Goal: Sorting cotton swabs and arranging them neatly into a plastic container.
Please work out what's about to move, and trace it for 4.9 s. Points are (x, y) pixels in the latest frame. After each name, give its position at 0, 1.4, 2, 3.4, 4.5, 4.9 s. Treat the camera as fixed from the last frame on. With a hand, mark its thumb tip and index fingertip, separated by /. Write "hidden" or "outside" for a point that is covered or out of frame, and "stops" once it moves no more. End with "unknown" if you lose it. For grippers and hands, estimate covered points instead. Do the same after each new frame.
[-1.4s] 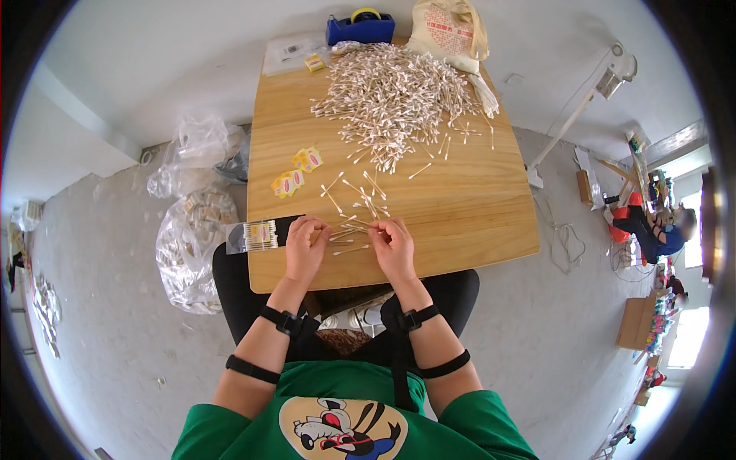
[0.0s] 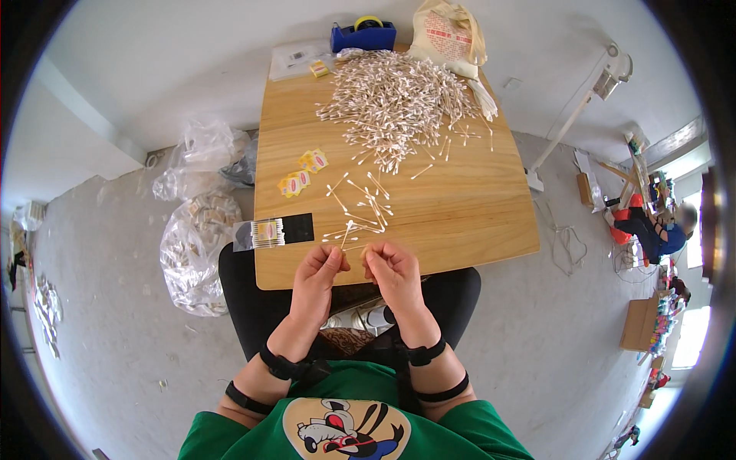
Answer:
left hand: (334, 248)/(341, 255) (339, 238)/(338, 235) (336, 232)/(337, 221) (347, 251)/(342, 221) (342, 240)/(336, 222) (336, 239)/(330, 225)
right hand: (374, 249)/(367, 254) (378, 236)/(381, 233) (358, 222)/(357, 222) (376, 219)/(376, 214) (356, 222)/(358, 221) (343, 200)/(345, 196)

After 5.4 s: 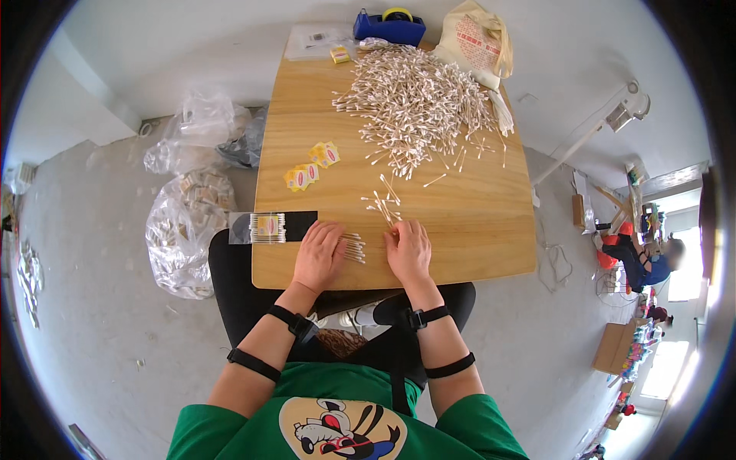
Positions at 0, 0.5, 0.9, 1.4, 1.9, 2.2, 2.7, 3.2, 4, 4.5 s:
left hand: (344, 242)/(343, 230) (342, 242)/(339, 230) (340, 240)/(336, 221) (343, 241)/(341, 224) (346, 242)/(343, 222) (343, 242)/(340, 224) (345, 241)/(342, 221) (334, 237)/(334, 220) (333, 237)/(331, 214) (320, 218)/(324, 200)
right hand: (390, 232)/(395, 230) (391, 228)/(397, 227) (375, 234)/(380, 235) (400, 221)/(406, 223) (368, 219)/(379, 214) (374, 215)/(383, 208) (392, 216)/(396, 214) (362, 227)/(364, 225) (366, 222)/(370, 220) (370, 228)/(366, 215)

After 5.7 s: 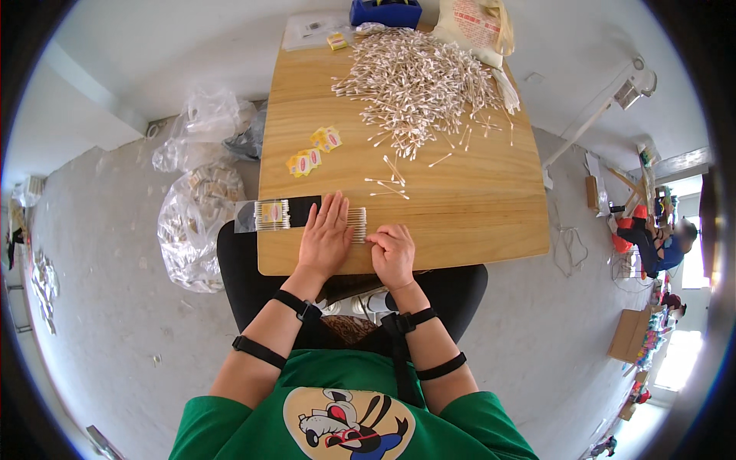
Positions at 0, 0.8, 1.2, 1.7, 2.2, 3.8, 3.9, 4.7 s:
right hand: (380, 241)/(371, 240) (380, 237)/(372, 230) (379, 234)/(372, 225) (379, 228)/(371, 220) (378, 226)/(370, 218) (369, 206)/(370, 201) (367, 215)/(367, 205) (357, 238)/(361, 210)

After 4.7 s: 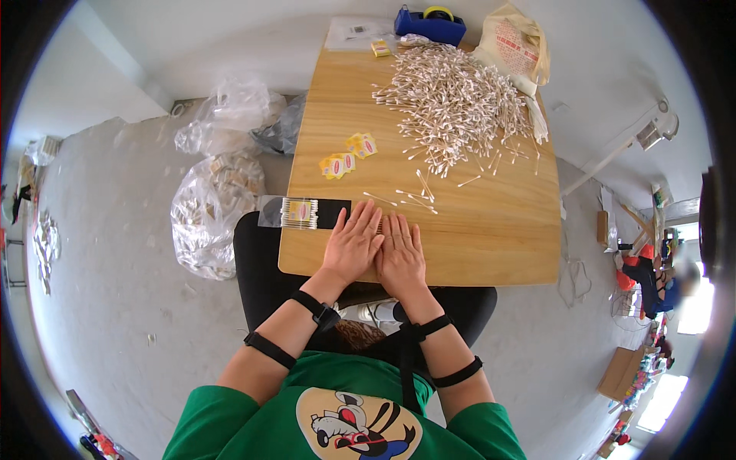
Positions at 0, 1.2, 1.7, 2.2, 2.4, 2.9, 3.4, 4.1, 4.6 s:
left hand: (381, 238)/(377, 209) (265, 206)/(270, 188) unknown

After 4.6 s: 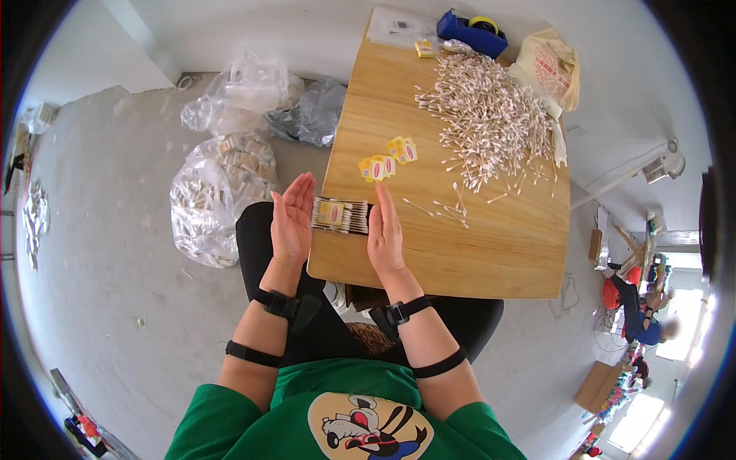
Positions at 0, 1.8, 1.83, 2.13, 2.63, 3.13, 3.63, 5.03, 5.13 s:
left hand: (273, 190)/(305, 175) (299, 196)/(313, 174) (301, 197)/(315, 175) (313, 197)/(324, 176) (342, 219)/(339, 189) (337, 201)/(335, 172) (331, 199)/(329, 170) (316, 198)/(319, 188) (305, 192)/(308, 180)
right hand: (374, 209)/(381, 185) (363, 205)/(361, 187) (362, 205)/(360, 187) (368, 201)/(361, 186) (396, 225)/(399, 208) (402, 228)/(404, 213) (398, 231)/(399, 219) stops

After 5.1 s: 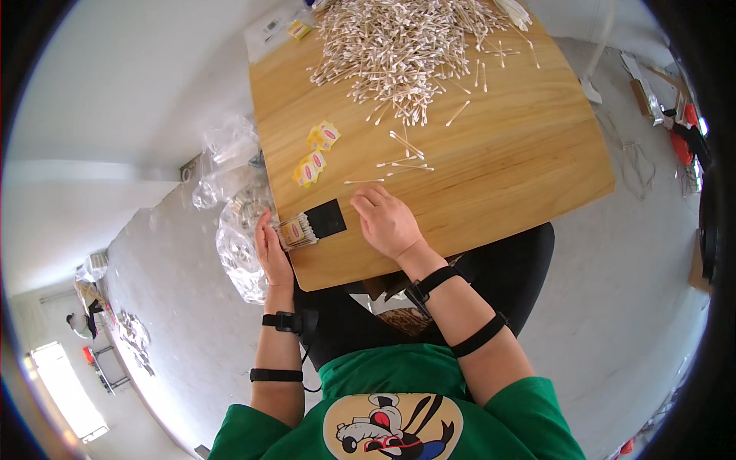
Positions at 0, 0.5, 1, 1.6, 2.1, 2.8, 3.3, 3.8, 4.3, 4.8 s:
right hand: (364, 213)/(358, 205) (344, 229)/(337, 220) (322, 228)/(325, 224) (329, 222)/(333, 221) (326, 250)/(320, 208) (343, 254)/(341, 216) (339, 244)/(337, 226) (335, 237)/(339, 232) (336, 236)/(339, 232) (336, 236)/(330, 207)

